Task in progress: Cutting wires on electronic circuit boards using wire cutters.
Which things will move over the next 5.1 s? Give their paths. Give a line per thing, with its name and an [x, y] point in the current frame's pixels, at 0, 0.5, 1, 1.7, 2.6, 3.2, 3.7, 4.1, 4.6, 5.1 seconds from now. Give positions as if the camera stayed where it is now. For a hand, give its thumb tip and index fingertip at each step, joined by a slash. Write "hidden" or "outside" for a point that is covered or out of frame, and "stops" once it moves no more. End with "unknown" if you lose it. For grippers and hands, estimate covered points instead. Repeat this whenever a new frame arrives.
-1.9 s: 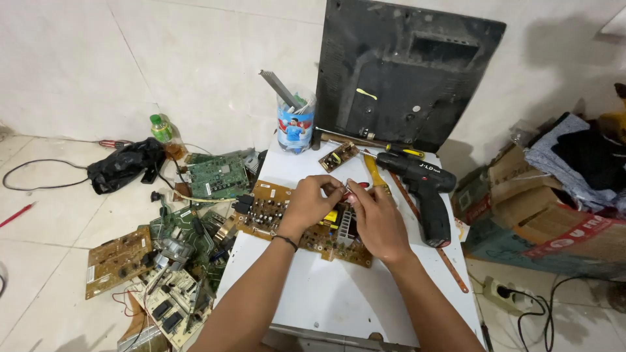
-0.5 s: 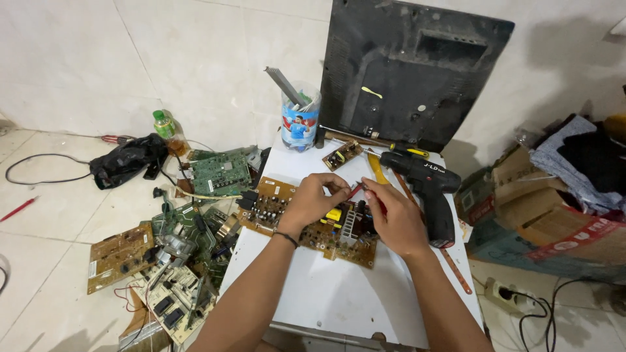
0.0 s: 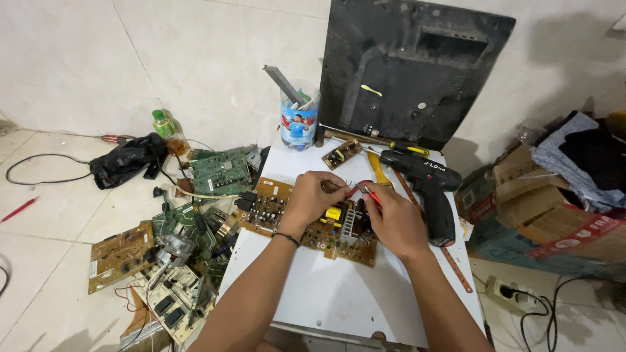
red utility knife: [379, 207] [388, 233] [388, 235] [386, 234] [383, 233] [382, 231] [384, 229] [382, 229] [383, 229] [383, 225]
left hand: [346, 192]/[344, 187] [344, 194]/[348, 190] [346, 199]/[349, 195] stops
right hand: [368, 199]/[366, 189] [374, 196]/[370, 194] [370, 202]/[365, 197] [368, 202]/[364, 197] [368, 202]/[362, 195] [368, 201]/[361, 195] [365, 201]/[359, 194] [365, 201]/[359, 194] [366, 201]/[359, 194] [383, 221]/[367, 195]

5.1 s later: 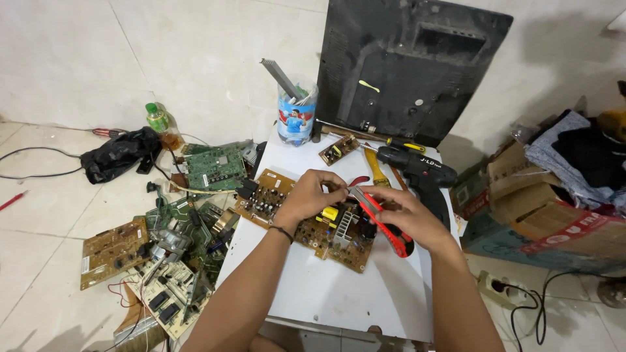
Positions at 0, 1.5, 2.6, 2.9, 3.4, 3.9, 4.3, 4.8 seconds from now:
red utility knife: [381, 221] [381, 199] [383, 197] [380, 200] [379, 201] [376, 201] [372, 203] [369, 202]
left hand: [344, 194]/[347, 193] [353, 200]/[350, 195] [348, 197]/[347, 191] [350, 201]/[352, 195] [352, 204]/[351, 198] [350, 203]/[353, 196] [354, 203]/[356, 197] [352, 205]/[354, 204]
right hand: [381, 217]/[365, 192] [362, 197]/[368, 202] [367, 197]/[370, 197] [363, 200]/[374, 209] [364, 204]/[368, 209] [364, 204]/[369, 203] [359, 208]/[368, 200] [359, 205]/[367, 197]

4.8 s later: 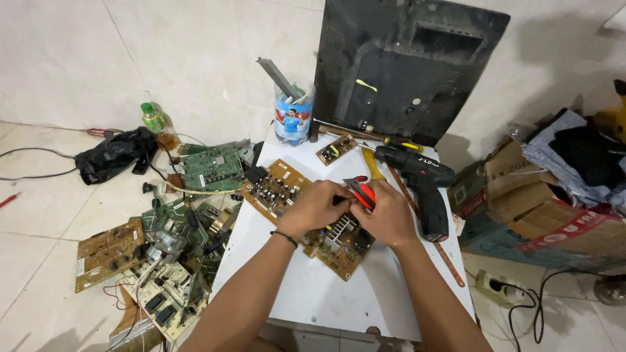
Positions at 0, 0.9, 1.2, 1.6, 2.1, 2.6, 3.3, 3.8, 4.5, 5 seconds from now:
red utility knife: [367, 199] [385, 192] [379, 193] [386, 188] [386, 194] [381, 198] stops
left hand: [349, 203]/[351, 202] [340, 190]/[344, 185] [339, 186]/[344, 183] [339, 185]/[345, 182] [343, 190]/[348, 186] [342, 194]/[348, 190] [342, 194]/[349, 193] [346, 199]/[355, 198] stops
right hand: [356, 202]/[364, 195] [374, 203]/[375, 177] [375, 193]/[373, 170] [373, 192]/[380, 165] [376, 191]/[382, 181] [358, 195]/[359, 177] [359, 199]/[359, 194] [362, 206]/[364, 200] stops

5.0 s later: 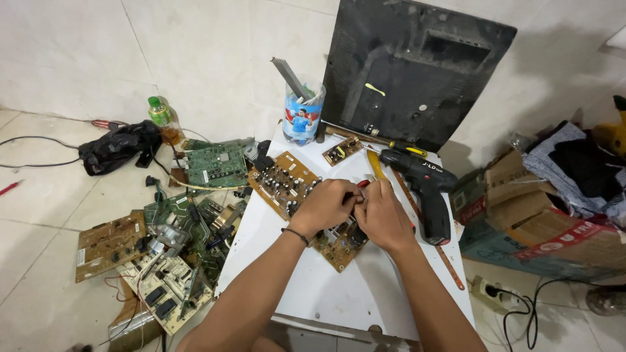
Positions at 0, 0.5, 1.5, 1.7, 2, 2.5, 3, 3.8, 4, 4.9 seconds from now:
right hand: [364, 204]/[370, 201] [385, 197]/[392, 194] [364, 198]/[361, 195] [363, 199]/[362, 197] [364, 202]/[361, 210] [364, 200]/[361, 190] [363, 196]/[361, 197] [364, 198]/[361, 193] [362, 198]/[362, 197] [362, 199]/[364, 192]

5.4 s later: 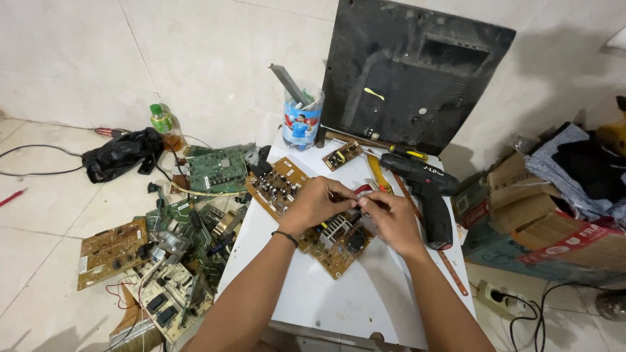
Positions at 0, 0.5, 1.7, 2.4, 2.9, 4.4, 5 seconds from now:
right hand: [363, 200]/[360, 206] [361, 202]/[363, 195] [371, 199]/[369, 196] [366, 203]/[360, 202] stops

